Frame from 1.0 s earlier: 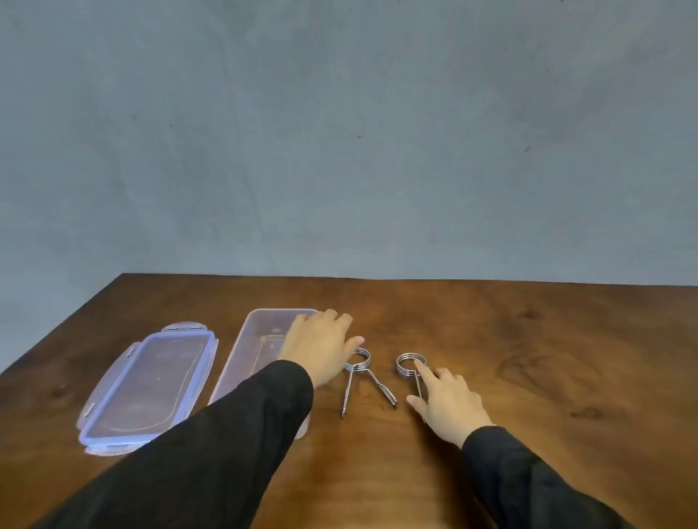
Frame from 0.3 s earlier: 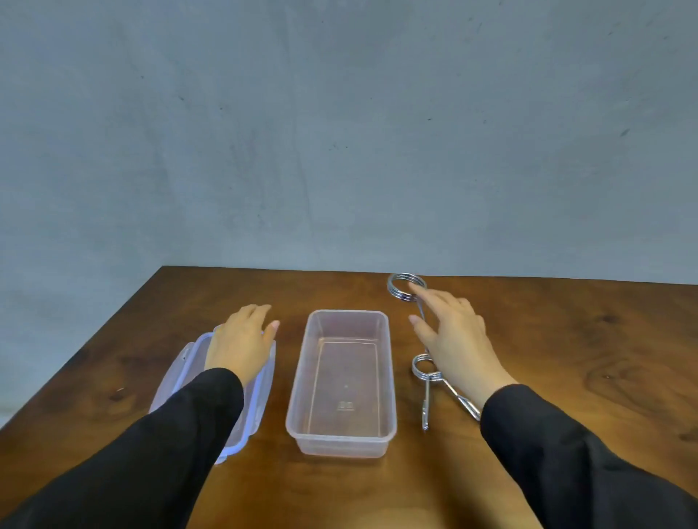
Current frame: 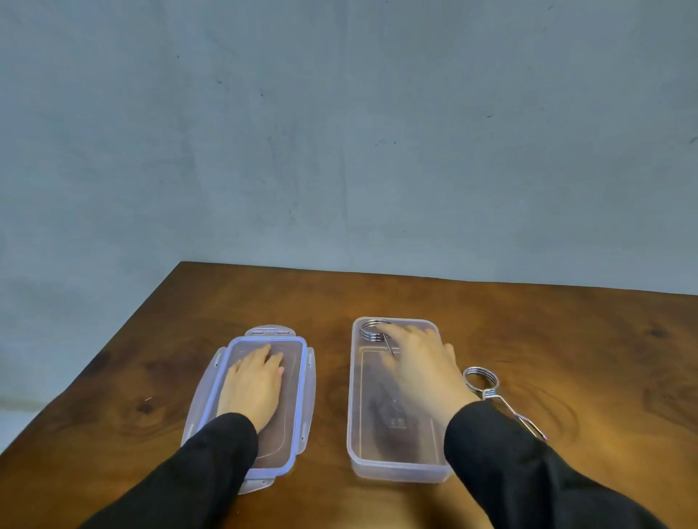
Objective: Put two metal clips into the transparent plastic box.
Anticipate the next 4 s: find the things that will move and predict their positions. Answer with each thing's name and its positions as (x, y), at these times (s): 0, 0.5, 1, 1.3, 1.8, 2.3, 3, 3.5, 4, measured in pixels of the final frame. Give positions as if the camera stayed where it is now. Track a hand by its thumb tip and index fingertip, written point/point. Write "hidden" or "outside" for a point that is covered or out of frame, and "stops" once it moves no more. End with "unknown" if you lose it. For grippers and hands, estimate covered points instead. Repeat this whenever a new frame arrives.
metal spring clip: (381, 337) (374, 361) (383, 368) stops
metal spring clip: (494, 397) (494, 397) (494, 397) (481, 392) (492, 353) (382, 356) stops
left hand: (277, 365)/(278, 353) (287, 363)/(284, 344) (286, 364)/(282, 343) (288, 366)/(283, 345) (289, 365)/(285, 344) (288, 362)/(285, 341) stops
right hand: (383, 344)/(375, 318) (374, 375)/(368, 348) (431, 330)/(438, 309) (458, 423)/(479, 378) (483, 373)/(486, 341) (383, 361)/(373, 335) (374, 371)/(367, 341) (377, 369)/(366, 341) (366, 362)/(373, 325)

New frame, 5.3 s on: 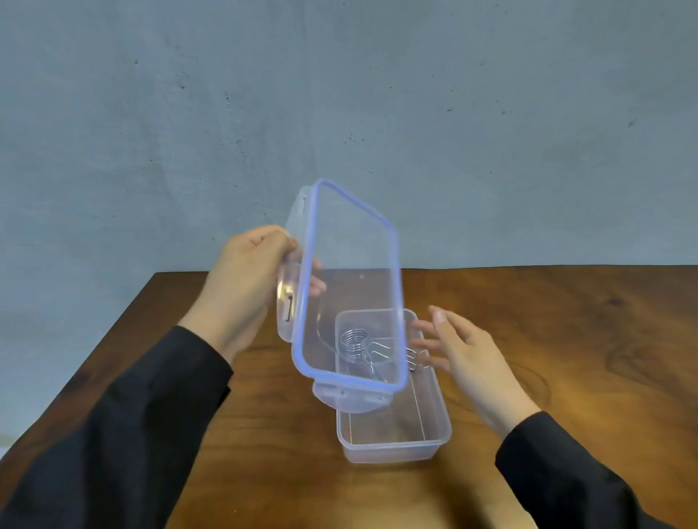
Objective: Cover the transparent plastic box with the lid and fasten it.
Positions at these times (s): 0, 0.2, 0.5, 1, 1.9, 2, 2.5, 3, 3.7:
clear lid with blue rim: (347, 290) (389, 329) (388, 369) (389, 373) (386, 373) stops
left hand: (289, 249)/(300, 261) (318, 291)/(333, 305) (332, 342)/(318, 369) (331, 351)/(328, 380) (351, 368)/(347, 346) (353, 373)/(354, 349) (349, 367)/(331, 347) (399, 459)/(384, 384) (392, 449)/(384, 398)
right hand: (436, 314)/(420, 313) (447, 318)/(433, 358) (435, 346)/(454, 377) (435, 352)/(451, 382) (426, 363)/(413, 349) (428, 363)/(412, 353) (426, 363)/(415, 353) (365, 320)/(369, 300) (360, 312)/(366, 307)

